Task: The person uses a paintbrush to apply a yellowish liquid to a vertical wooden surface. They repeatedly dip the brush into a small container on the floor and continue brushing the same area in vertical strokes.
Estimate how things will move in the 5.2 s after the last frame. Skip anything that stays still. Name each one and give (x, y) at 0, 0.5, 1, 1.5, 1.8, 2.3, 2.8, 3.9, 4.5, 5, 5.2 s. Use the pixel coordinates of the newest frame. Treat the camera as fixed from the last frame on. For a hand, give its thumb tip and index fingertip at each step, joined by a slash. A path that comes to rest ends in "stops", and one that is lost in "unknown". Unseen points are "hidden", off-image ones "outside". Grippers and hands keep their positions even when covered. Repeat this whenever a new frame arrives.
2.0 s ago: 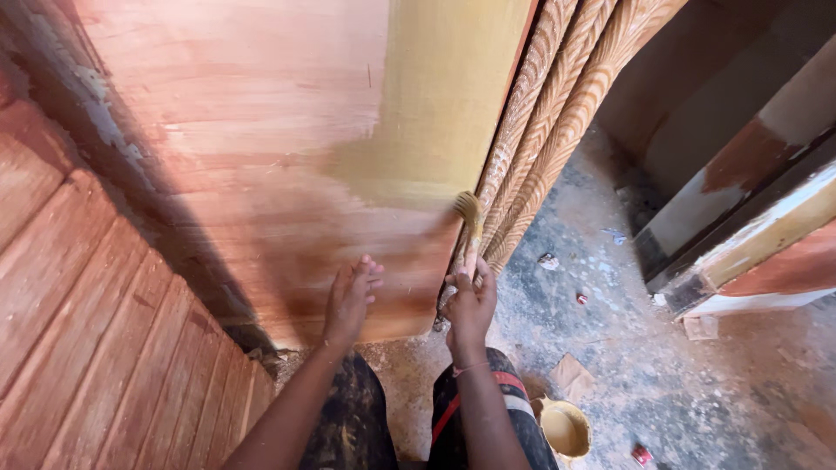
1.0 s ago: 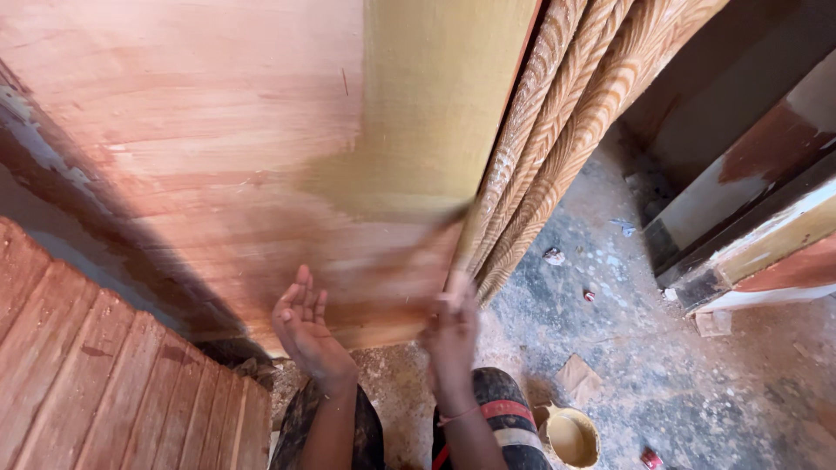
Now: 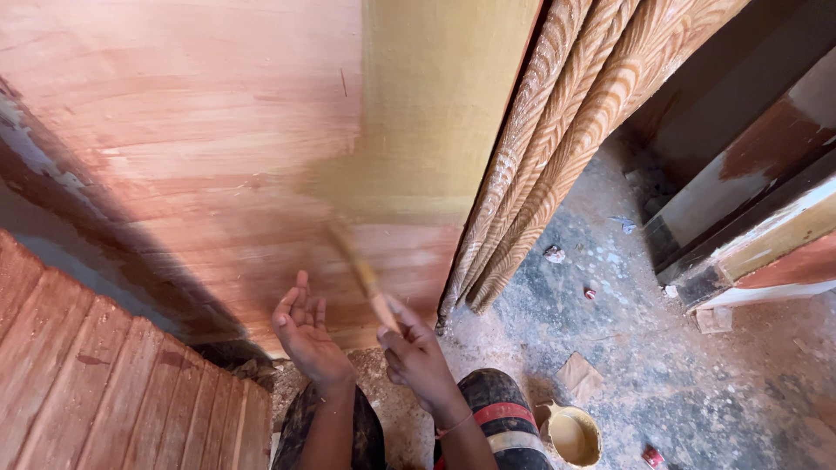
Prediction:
wooden-handled paintbrush: (366, 278) (475, 267) (394, 266) (418, 260) (396, 266) (401, 263) (475, 266) (370, 269) (452, 254) (433, 253) (497, 268)
left hand: (280, 316)/(294, 292) (290, 314)/(306, 292) (291, 315)/(299, 292) (300, 314)/(313, 294) (297, 314)/(316, 294) (298, 314)/(321, 295) (296, 313)/(320, 296) (295, 314)/(318, 303) (298, 313)/(320, 302) (302, 313)/(324, 303) (306, 313)/(328, 302)
right hand: (379, 331)/(378, 296) (448, 308)/(466, 284) (401, 322)/(407, 291) (417, 316)/(424, 285) (408, 322)/(411, 291) (404, 322)/(410, 290) (462, 306)/(475, 278) (389, 321)/(390, 285) (426, 302)/(441, 278) (425, 305)/(436, 279) (468, 298)/(484, 282)

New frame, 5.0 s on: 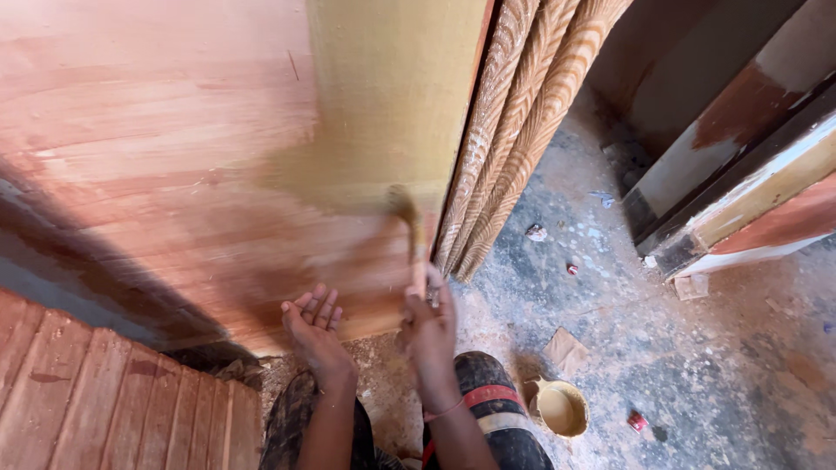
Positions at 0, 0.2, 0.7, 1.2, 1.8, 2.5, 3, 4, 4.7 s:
wooden-handled paintbrush: (417, 242) (481, 254) (360, 263) (398, 250) (467, 255) (445, 243) (320, 276) (460, 238) (469, 221)
right hand: (410, 294)/(420, 267) (453, 285)/(470, 268) (376, 309)/(384, 278) (386, 300)/(397, 273) (441, 292)/(456, 272) (433, 288)/(445, 264) (351, 323)/(348, 292) (447, 286)/(456, 262) (454, 270)/(460, 246)

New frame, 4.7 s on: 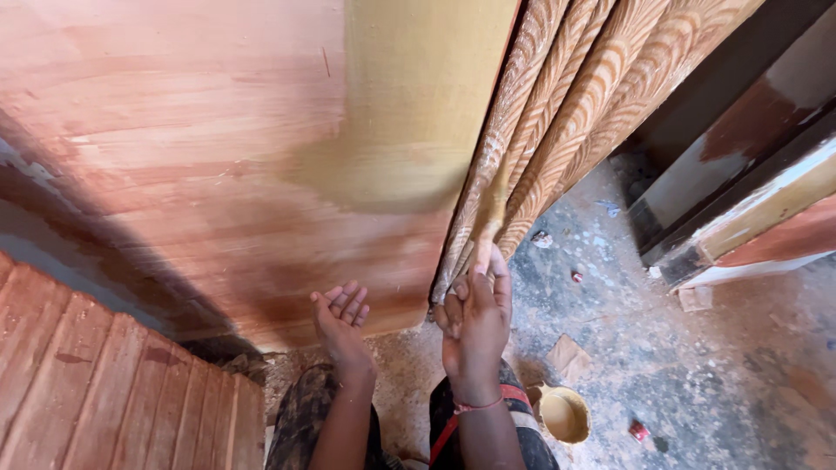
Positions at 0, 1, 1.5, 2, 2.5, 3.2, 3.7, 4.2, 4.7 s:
wooden-handled paintbrush: (490, 219) (346, 219) (426, 215) (491, 212) (369, 214) (363, 204) (350, 204) (474, 202) (369, 212)
left hand: (312, 299)/(338, 289) (314, 296)/(340, 286) (311, 298)/(337, 286) (310, 296)/(337, 284) (312, 296)/(341, 284) (306, 294)/(339, 282) (308, 295)/(343, 282) (311, 297)/(347, 285) (324, 295)/(357, 288)
right hand: (475, 267)/(480, 243) (372, 283)/(374, 250) (421, 268)/(430, 234) (476, 259)/(481, 236) (401, 274)/(401, 244) (388, 264)/(386, 236) (379, 262)/(377, 235) (454, 244)/(461, 223) (373, 280)/(382, 241)

